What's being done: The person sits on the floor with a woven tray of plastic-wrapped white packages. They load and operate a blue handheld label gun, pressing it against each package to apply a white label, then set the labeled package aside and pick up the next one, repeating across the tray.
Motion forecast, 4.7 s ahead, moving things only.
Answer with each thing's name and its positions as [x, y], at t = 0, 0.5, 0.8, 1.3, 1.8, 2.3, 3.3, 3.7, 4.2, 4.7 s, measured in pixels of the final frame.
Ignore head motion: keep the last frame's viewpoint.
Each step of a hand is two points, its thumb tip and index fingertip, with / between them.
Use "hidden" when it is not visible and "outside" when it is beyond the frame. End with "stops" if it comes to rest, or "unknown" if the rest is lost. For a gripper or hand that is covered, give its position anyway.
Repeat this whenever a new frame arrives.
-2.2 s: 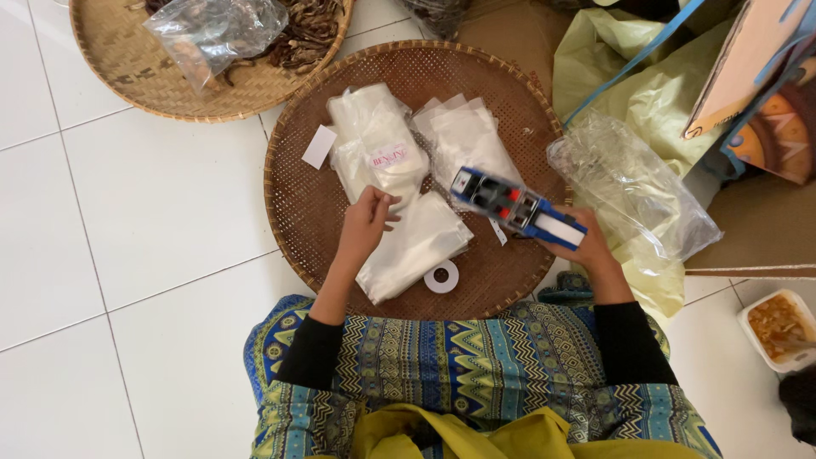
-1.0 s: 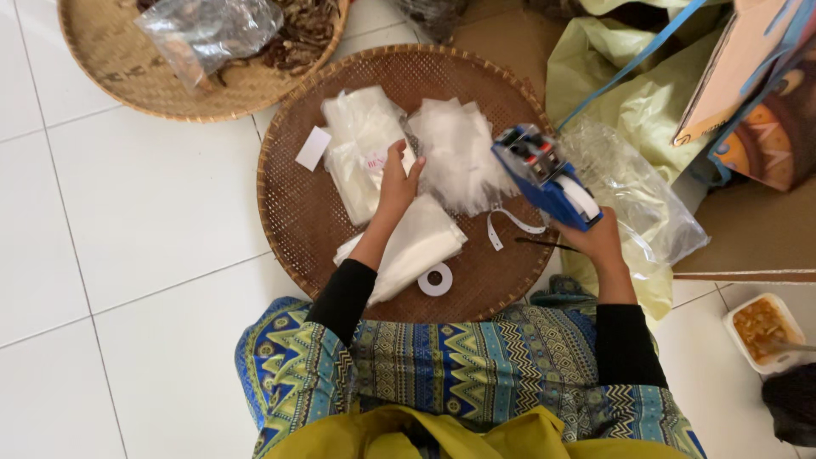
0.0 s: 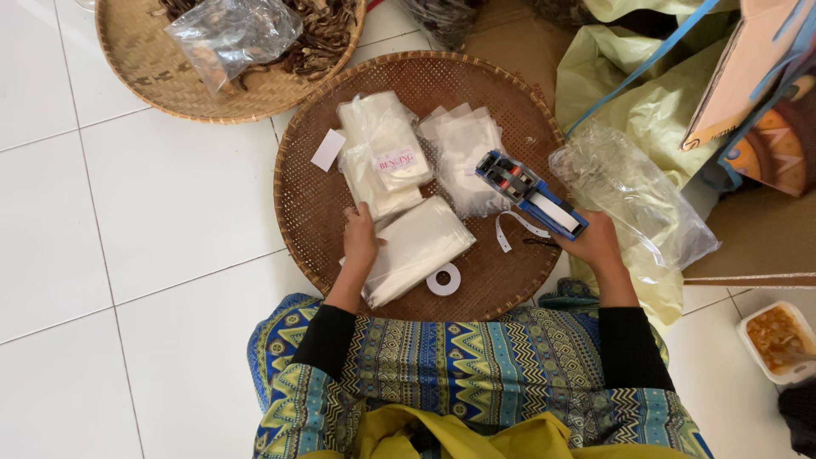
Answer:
blue label gun: [528, 194] [516, 220] [503, 229] [499, 228] [546, 185] [526, 193] [497, 242] [506, 222] [546, 189] [527, 198]
white label backing strip: [507, 215] [504, 245] [506, 238] [507, 228] [509, 218] [506, 217] [505, 238] [504, 247] [516, 230] [511, 223]
clear plastic bag: [417, 245] [422, 236] [429, 234] [432, 230] [472, 157] [472, 157] [472, 157] [472, 157] hidden hidden
clear plastic bag: hidden hidden hidden hidden [419, 248] [414, 244] [423, 237] [430, 227] [472, 156] [472, 156]
left hand: [384, 237]/[367, 209] [394, 202]/[399, 198] [410, 209]/[406, 213] [411, 210]/[407, 212] [429, 222]/[411, 212] [378, 234]/[367, 233] [400, 211]/[409, 186] [400, 200]/[408, 177] [428, 218]/[414, 209] [398, 246]/[386, 225]
right hand: [552, 233]/[564, 222] [543, 245]/[547, 226] [536, 257]/[535, 229] [537, 253]/[536, 230] [559, 230]/[569, 217] [548, 235]/[558, 222] [531, 267]/[527, 236] [544, 252]/[544, 228] [560, 230]/[573, 221] [553, 238]/[563, 226]

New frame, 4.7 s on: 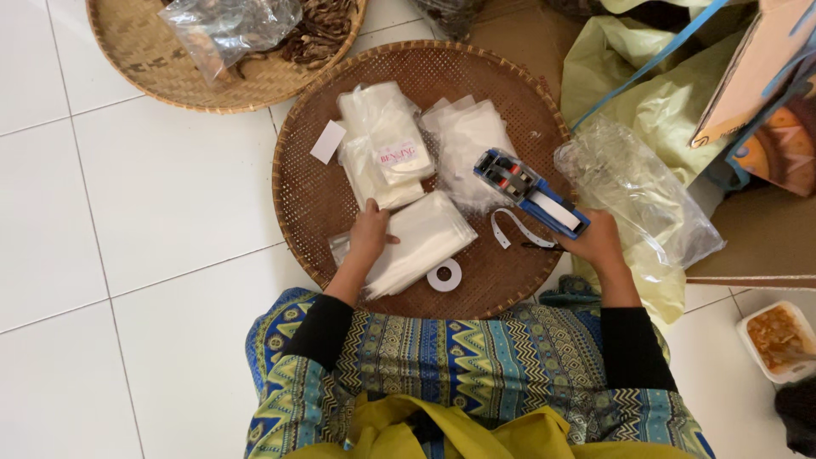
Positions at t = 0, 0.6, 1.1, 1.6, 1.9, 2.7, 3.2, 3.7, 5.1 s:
blue label gun: [529, 193] [518, 215] [487, 244] [533, 199] [547, 194] [511, 208] [491, 232] [503, 214] [495, 233]
white label backing strip: [513, 218] [501, 239] [503, 215] [519, 228] [524, 228] [525, 246] [525, 249] [524, 251] [534, 264]
clear plastic bag: [417, 241] [415, 235] [420, 229] [454, 184] [478, 151] [478, 151] [478, 151] [478, 151] hidden
clear plastic bag: hidden hidden hidden hidden [419, 246] [414, 239] [423, 236] [431, 226] [478, 152]
left hand: [397, 240]/[386, 218] [383, 202]/[376, 206] [411, 197]/[426, 197] [442, 163]/[432, 158] [428, 202]/[404, 184] [379, 215]/[375, 214] [400, 196]/[416, 191] [411, 184]/[422, 179] [410, 202]/[425, 196]
right hand: [554, 233]/[565, 222] [546, 246]/[550, 227] [524, 260]/[519, 235] [561, 235]/[570, 219] [569, 233]/[583, 222] [545, 243]/[546, 221] [525, 259]/[523, 232] [542, 244]/[542, 223] [532, 255]/[527, 227]

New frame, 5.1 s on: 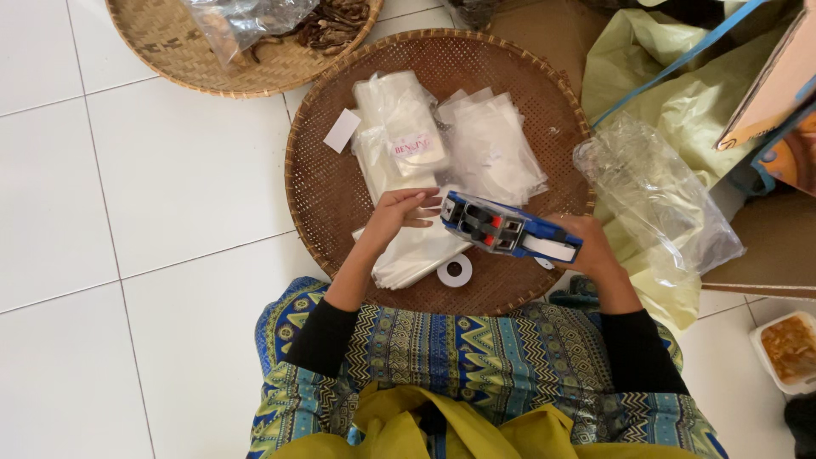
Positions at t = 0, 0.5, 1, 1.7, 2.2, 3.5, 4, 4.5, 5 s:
blue label gun: [506, 229] [545, 187] [549, 183] [520, 214] [500, 231] [533, 196] [506, 232] [524, 211] [561, 189]
white label backing strip: [544, 263] [523, 257] [514, 264] [511, 277] [512, 283] [510, 273] [514, 275] [518, 273] [512, 218]
clear plastic bag: [435, 229] [472, 182] [494, 146] [494, 146] [494, 146] hidden hidden hidden hidden
clear plastic bag: hidden hidden [423, 237] [426, 231] [436, 226] [492, 142] [492, 142] [492, 142] hidden
clear plastic bag: hidden hidden hidden hidden hidden [426, 232] [430, 229] [447, 217] [491, 142]
left hand: [421, 194]/[436, 189] [458, 155]/[465, 154] [404, 239]/[385, 213] [397, 196]/[394, 201] [417, 197]/[414, 204] [398, 207]/[393, 207] [414, 187]/[423, 189] [434, 177]/[438, 179] [436, 228]/[413, 213]
right hand: [542, 253]/[539, 224] [565, 231]/[576, 216] [566, 225]/[581, 214] [549, 247]/[552, 219] [537, 257]/[534, 229] [555, 237]/[563, 223] [543, 258]/[539, 227] [561, 243]/[563, 223] [580, 229]/[593, 217]

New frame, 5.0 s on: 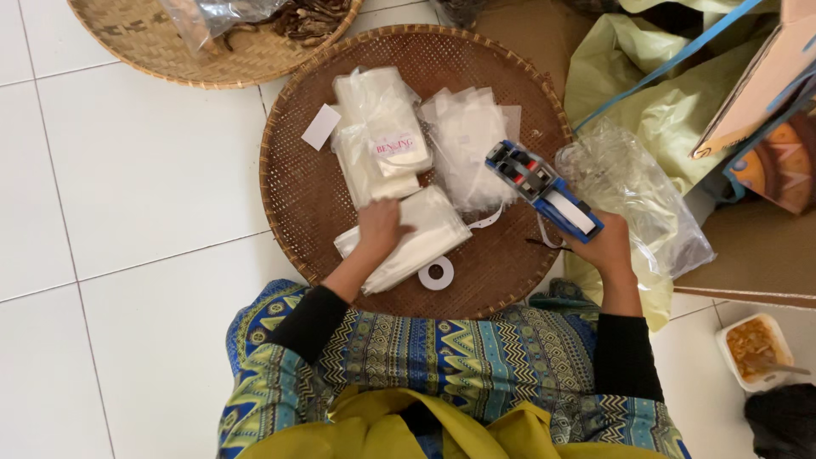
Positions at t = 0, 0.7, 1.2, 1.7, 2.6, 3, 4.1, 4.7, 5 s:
blue label gun: [542, 190] [511, 203] [482, 237] [500, 211] [518, 191] [508, 198] [529, 183] [522, 188] [522, 192]
white label backing strip: [493, 218] [483, 222] [501, 240] [519, 257] [517, 242] stops
clear plastic bag: [413, 237] [409, 231] [412, 228] [425, 219] [474, 137] [474, 137] hidden hidden hidden
clear plastic bag: hidden hidden hidden hidden [411, 231] [408, 232] [458, 159] [476, 139] [476, 139]
left hand: [418, 227]/[395, 211] [385, 208]/[382, 209] [397, 192]/[409, 192] [405, 169]/[417, 169] [389, 222]/[374, 208] [378, 198]/[376, 206] [435, 135]/[430, 136] [377, 214]/[365, 212] [379, 210]/[377, 211]
right hand: [560, 230]/[572, 219] [537, 237]/[545, 220] [517, 262]/[516, 229] [533, 244]/[537, 224] [538, 231]/[550, 218] [528, 236]/[541, 224] [544, 228]/[557, 218] stops

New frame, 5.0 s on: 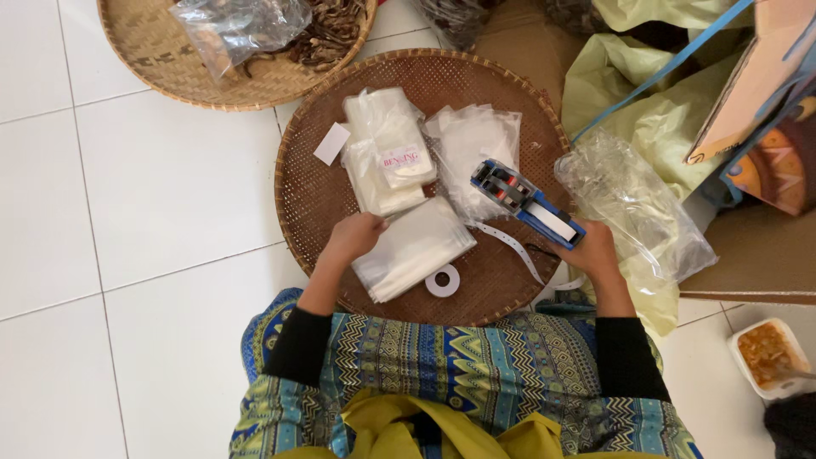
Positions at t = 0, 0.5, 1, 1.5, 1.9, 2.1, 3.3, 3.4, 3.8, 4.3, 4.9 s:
blue label gun: [525, 204] [515, 232] [503, 217] [546, 193] [515, 213] [511, 217] [546, 197] [538, 198] [525, 204] [504, 240] [489, 240]
white label backing strip: [523, 254] [535, 273] [526, 275] [525, 269] [520, 271] [515, 268] [523, 249] [523, 252] [505, 236] [474, 259] [498, 264]
clear plastic bag: [414, 242] [429, 226] [431, 220] [479, 154] [479, 154] [479, 154] hidden hidden hidden hidden hidden
clear plastic bag: hidden hidden hidden [417, 248] [419, 247] [416, 244] [479, 160] stops
left hand: [387, 224]/[385, 225] [407, 183]/[420, 177] [415, 181]/[431, 177] [417, 224]/[403, 216] [391, 216]/[387, 220] [394, 195]/[399, 193] [437, 166]/[418, 149] [415, 188]/[395, 174] [393, 202]/[390, 202] [389, 181]/[385, 185] [406, 192]/[403, 194]
right hand: [548, 243]/[559, 229] [540, 257]/[542, 234] [534, 249]/[539, 227] [555, 237]/[565, 220] [534, 247]/[543, 236] [535, 251]/[537, 234] [559, 239]/[570, 225] [555, 238]/[566, 226] [548, 241]/[560, 229] [534, 265]/[536, 236] [529, 263]/[526, 238]

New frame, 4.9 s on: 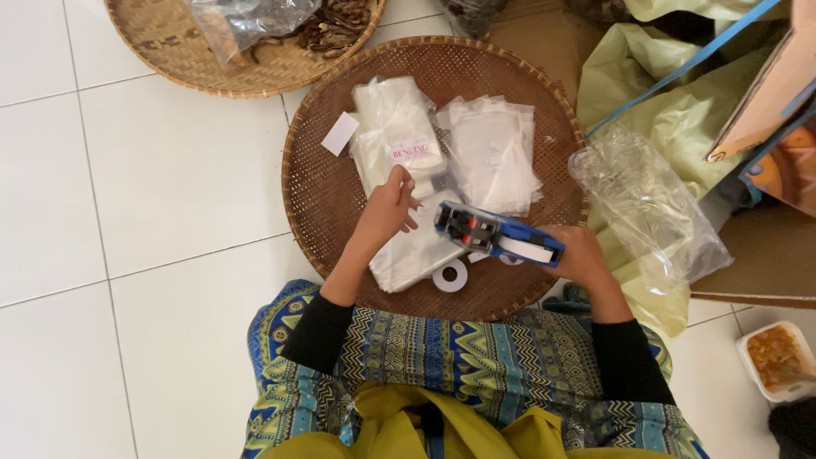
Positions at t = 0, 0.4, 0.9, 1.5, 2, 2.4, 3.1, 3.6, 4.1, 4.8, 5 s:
blue label gun: [496, 235] [549, 195] [532, 199] [518, 226] [505, 225] [549, 191] [529, 206] [512, 229] [505, 227] [546, 192] [541, 189]
white label backing strip: [505, 259] [515, 234] [513, 235] [484, 249] [501, 252] [513, 234] [508, 234] [479, 251] [499, 256] [506, 237] [506, 238]
clear plastic bag: [425, 226] [468, 169] [490, 149] [490, 149] [490, 149] hidden hidden hidden hidden hidden hidden
clear plastic bag: hidden [426, 240] [426, 240] [433, 228] [432, 226] [478, 162] [490, 148] [490, 148] [490, 148] hidden hidden
clear plastic bag: hidden hidden hidden hidden hidden [427, 240] [423, 237] [434, 228] [436, 227] [485, 152] [485, 152]
left hand: [414, 184]/[411, 186] [444, 147]/[432, 147] [406, 223]/[392, 216] [412, 190]/[422, 185] [421, 192]/[434, 190] [453, 162]/[451, 154] [397, 211]/[389, 214] [414, 191]/[426, 186] [418, 189]/[434, 184] [424, 213]/[410, 203] [406, 228]/[392, 218]
right hand: [537, 259]/[534, 233] [566, 238]/[579, 227] [553, 238]/[567, 227] [545, 256]/[549, 230] [540, 251]/[539, 226] [564, 236]/[577, 226] [551, 238]/[564, 225] [541, 252]/[547, 230] [538, 255]/[537, 227] [561, 230]/[575, 223] [558, 229]/[570, 217]

